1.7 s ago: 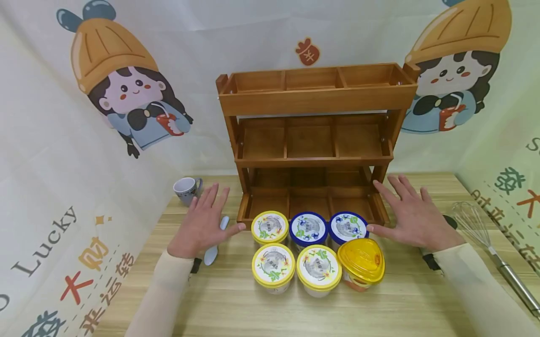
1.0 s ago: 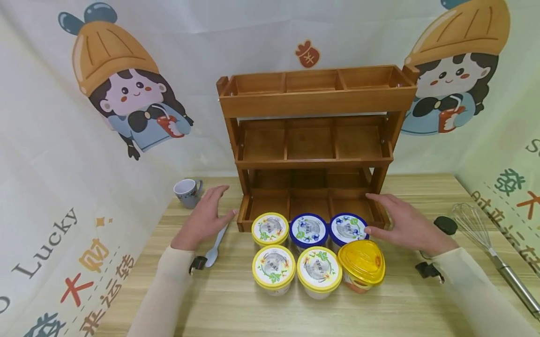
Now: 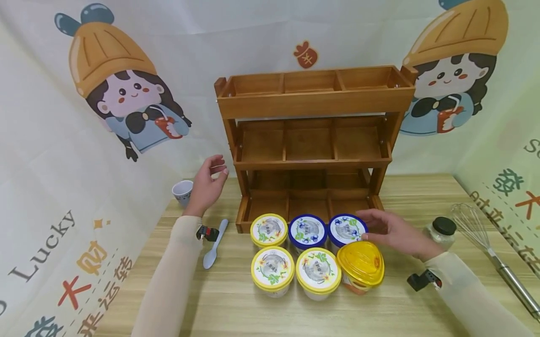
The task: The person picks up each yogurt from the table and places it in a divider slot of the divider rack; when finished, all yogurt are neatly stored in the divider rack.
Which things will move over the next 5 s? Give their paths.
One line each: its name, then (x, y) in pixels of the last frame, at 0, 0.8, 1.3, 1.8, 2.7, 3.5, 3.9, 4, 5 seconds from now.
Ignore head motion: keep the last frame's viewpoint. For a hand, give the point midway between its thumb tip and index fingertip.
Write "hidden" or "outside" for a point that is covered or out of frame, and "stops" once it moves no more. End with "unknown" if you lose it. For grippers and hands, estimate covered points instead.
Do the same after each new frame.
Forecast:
blue-lidded yogurt cup: (348, 231) (348, 231) (347, 230) (354, 223) (355, 197) (348, 207) stops
left hand: (223, 163) (227, 147) stops
right hand: (345, 221) (342, 224) (341, 223) (348, 216) (348, 190) (341, 202) (344, 201) (347, 199) (351, 221)

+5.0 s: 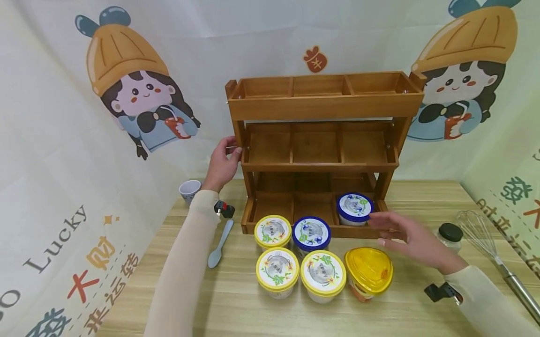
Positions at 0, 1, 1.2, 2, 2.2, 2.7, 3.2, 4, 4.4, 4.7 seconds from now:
triangular yellow-lidded yogurt cup: (369, 273) (369, 273) (367, 273) (373, 256) (373, 245) (358, 216) (345, 200) (320, 194) (314, 196) (310, 199)
right hand: (357, 224) (362, 257) (360, 257) (364, 242) (363, 232) (349, 208) (336, 195) (312, 192) (307, 193) (304, 196)

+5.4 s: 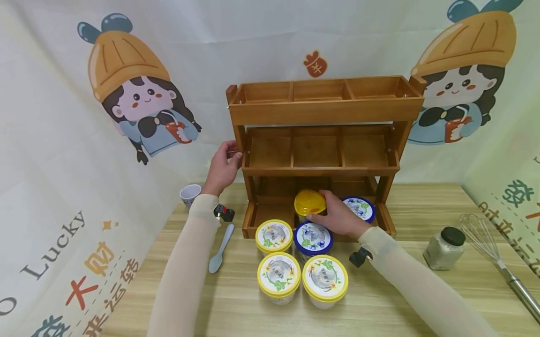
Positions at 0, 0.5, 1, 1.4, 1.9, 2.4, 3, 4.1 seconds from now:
blue-lidded yogurt cup: (313, 240) (313, 240) (313, 240) (313, 240) (313, 240) (311, 239) (313, 239) (308, 224)
right hand: (305, 201) (311, 200) (317, 209) (316, 222) (313, 228) (310, 231) (309, 231) (305, 216)

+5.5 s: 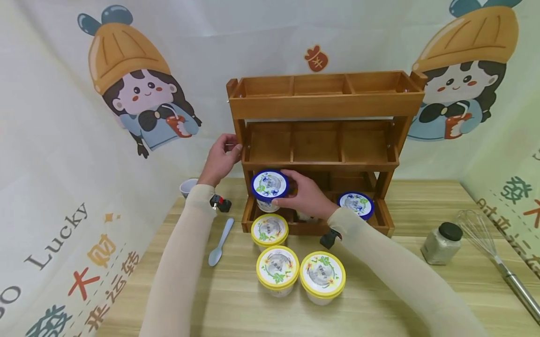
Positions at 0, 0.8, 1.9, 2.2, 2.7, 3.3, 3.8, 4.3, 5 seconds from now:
blue-lidded yogurt cup: (270, 189) (263, 196) (262, 203) stops
right hand: (271, 185) (263, 191) (261, 196) (262, 190) (267, 191) (289, 206) (301, 220) (306, 240) (316, 262)

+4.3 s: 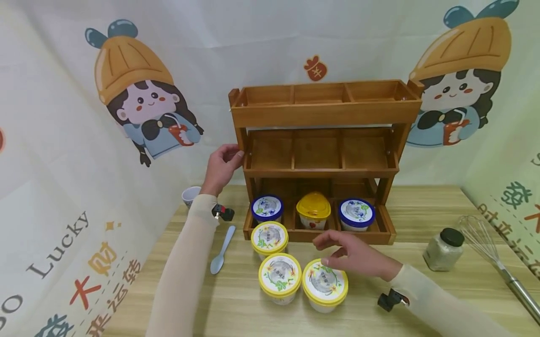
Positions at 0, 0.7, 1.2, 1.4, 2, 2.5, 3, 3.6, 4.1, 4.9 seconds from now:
round yellow-lidded yogurt cup: (325, 285) (324, 285) (326, 281) (327, 276) (338, 251) (352, 220) (369, 181) (375, 151) (374, 146) (367, 149)
right hand: (308, 246) (318, 268) (319, 266) (321, 262) (331, 240) (345, 212) (362, 177) (366, 152) (364, 147) (359, 150)

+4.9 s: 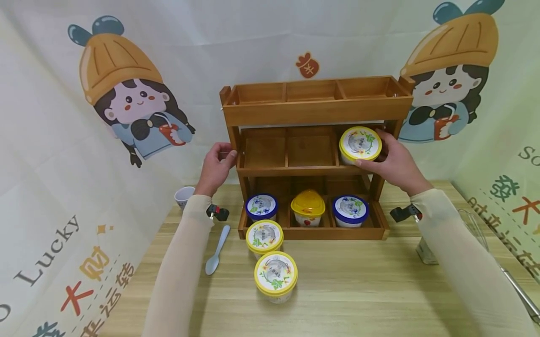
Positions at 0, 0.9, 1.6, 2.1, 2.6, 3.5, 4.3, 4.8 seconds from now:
round yellow-lidded yogurt cup: (275, 276) (275, 276) (275, 276) (275, 276) (275, 276) (275, 277) (284, 259) (291, 236)
right hand: (352, 147) (369, 165) (334, 200) (304, 223) (286, 240) (270, 264) (280, 246) (286, 227)

